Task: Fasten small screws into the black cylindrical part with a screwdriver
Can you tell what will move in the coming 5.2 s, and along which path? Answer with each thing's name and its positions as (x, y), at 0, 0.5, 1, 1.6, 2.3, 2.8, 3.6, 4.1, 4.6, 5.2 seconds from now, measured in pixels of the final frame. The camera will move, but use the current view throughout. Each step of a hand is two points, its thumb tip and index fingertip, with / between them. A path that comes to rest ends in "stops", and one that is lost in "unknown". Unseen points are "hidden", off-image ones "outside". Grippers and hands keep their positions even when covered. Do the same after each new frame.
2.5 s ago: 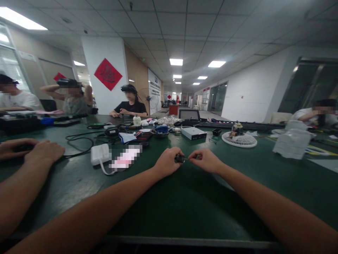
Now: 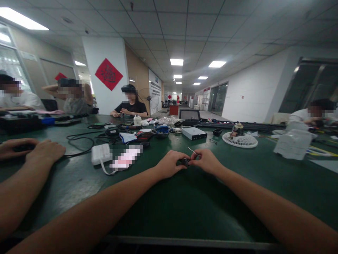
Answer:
black cylindrical part: (183, 162) (183, 163) (182, 159) (179, 158) (180, 159) (179, 158) (181, 159) (178, 155) (182, 158) (183, 162)
small red-handled screwdriver: (196, 154) (196, 154) (195, 156) (195, 159) (196, 160) (196, 157) (197, 157) (196, 161) (195, 152) (195, 154)
left hand: (186, 169)/(190, 161) (185, 169)/(190, 162) (185, 165)/(187, 157) (182, 163)/(184, 156) (181, 163)/(185, 157) (181, 162)/(185, 157) (182, 162)/(186, 158) (181, 159)/(181, 153) (184, 164)/(185, 156) (187, 167)/(190, 162)
right hand: (189, 164)/(191, 162) (188, 165)/(192, 164) (190, 159)/(189, 154) (192, 162)/(188, 162) (192, 161)/(189, 162) (191, 160)/(188, 161) (192, 160)/(190, 161) (191, 166)/(195, 165) (190, 160)/(190, 158) (188, 165)/(191, 159)

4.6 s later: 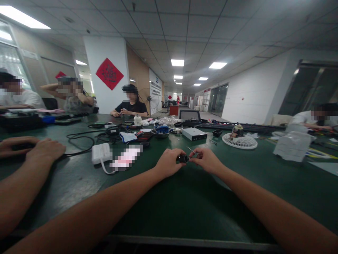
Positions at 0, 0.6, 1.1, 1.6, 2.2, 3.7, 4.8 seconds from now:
left hand: (185, 165)/(186, 157) (187, 168)/(190, 162) (188, 169)/(191, 161) (179, 161)/(180, 155) (179, 162)/(183, 157) (182, 160)/(182, 153) (188, 166)/(193, 157)

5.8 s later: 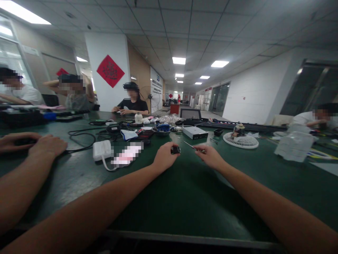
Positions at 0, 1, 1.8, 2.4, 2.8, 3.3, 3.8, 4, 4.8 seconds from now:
black cylindrical part: (175, 150) (177, 151) (178, 152) (177, 152) (175, 149) (180, 154) (184, 161) (184, 158) (177, 152)
left hand: (178, 155)/(178, 148) (181, 157)/(181, 150) (180, 158)/(183, 151) (178, 156)/(181, 150) (178, 154)/(178, 147) (182, 160)/(184, 153) (188, 166)/(191, 159) (187, 165)/(191, 158) (180, 157)/(181, 150)
right hand: (195, 153)/(191, 148) (195, 148)/(193, 150) (193, 151)/(192, 154) (194, 157)/(195, 155) (194, 156)/(194, 151) (191, 155)/(191, 155) (189, 160)/(192, 157) (189, 160)/(192, 157) (193, 152)/(192, 152)

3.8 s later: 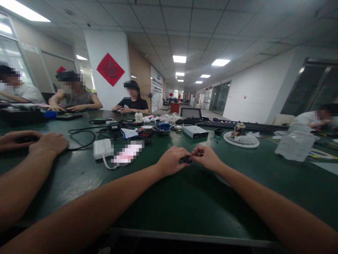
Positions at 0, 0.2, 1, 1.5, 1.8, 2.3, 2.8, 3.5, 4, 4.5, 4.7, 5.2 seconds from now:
black cylindrical part: (184, 159) (185, 157) (178, 151) (179, 152) (178, 152) (179, 152) (176, 152) (179, 155) (184, 157) (185, 159) (184, 161) (185, 157)
small red-handled screwdriver: (199, 151) (198, 152) (198, 150) (198, 151) (199, 151) (199, 154) (191, 155) (192, 157) (200, 150) (199, 150) (198, 151) (196, 151)
left hand: (188, 165)/(192, 158) (188, 164)/(192, 157) (181, 156)/(181, 149) (181, 157)/(184, 150) (181, 157)/(184, 150) (178, 154)/(185, 150) (177, 155)/(179, 151) (182, 158)/(181, 153) (189, 163)/(189, 156) (190, 165)/(190, 157) (189, 168)/(191, 159) (189, 164)/(191, 155)
right hand: (190, 159)/(193, 156) (189, 158)/(192, 156) (194, 151)/(192, 151) (195, 152)/(195, 154) (195, 151)/(196, 154) (197, 153)/(199, 157) (187, 165)/(191, 164) (190, 166)/(195, 163) (192, 158)/(201, 155) (191, 158)/(202, 156) (191, 161)/(197, 157) (191, 158)/(196, 158)

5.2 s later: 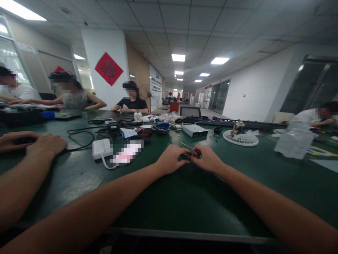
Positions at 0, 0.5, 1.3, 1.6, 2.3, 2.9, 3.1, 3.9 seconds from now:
black cylindrical part: (184, 156) (174, 149) (177, 151) (178, 153) stops
left hand: (189, 163)/(190, 154) (178, 155)/(176, 148) (180, 157)/(180, 150) (180, 158)/(181, 151) (180, 159)/(182, 152) (179, 157)/(184, 151) (179, 156)/(180, 150) (182, 159)/(182, 153)
right hand: (190, 157)/(196, 157) (192, 151)/(190, 151) (193, 155)/(189, 155) (193, 155)/(190, 156) (193, 156)/(191, 159) (194, 153)/(194, 158) (195, 150)/(199, 156) (191, 157)/(194, 156)

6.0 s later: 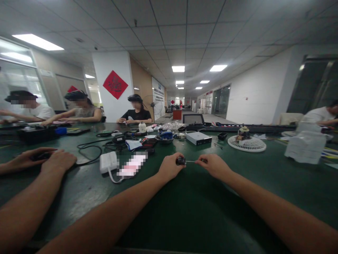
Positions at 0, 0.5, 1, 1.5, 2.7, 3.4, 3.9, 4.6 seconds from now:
black cylindrical part: (181, 161) (183, 163) (184, 164) (179, 158) (188, 169) (188, 171) (186, 167) (183, 164)
left hand: (185, 167)/(184, 159) (187, 169)/(187, 162) (187, 169)/(188, 163) (183, 162)/(182, 156) (193, 176)/(192, 168) (194, 179)/(196, 170) (190, 172)/(191, 166) (186, 169)/(188, 162)
right hand: (196, 161)/(198, 165) (196, 162)/(196, 166) (198, 164)/(196, 168) (198, 165)/(202, 170) (196, 169)/(201, 168) (195, 171)/(202, 169) (197, 163)/(199, 168) (200, 167)/(195, 167)

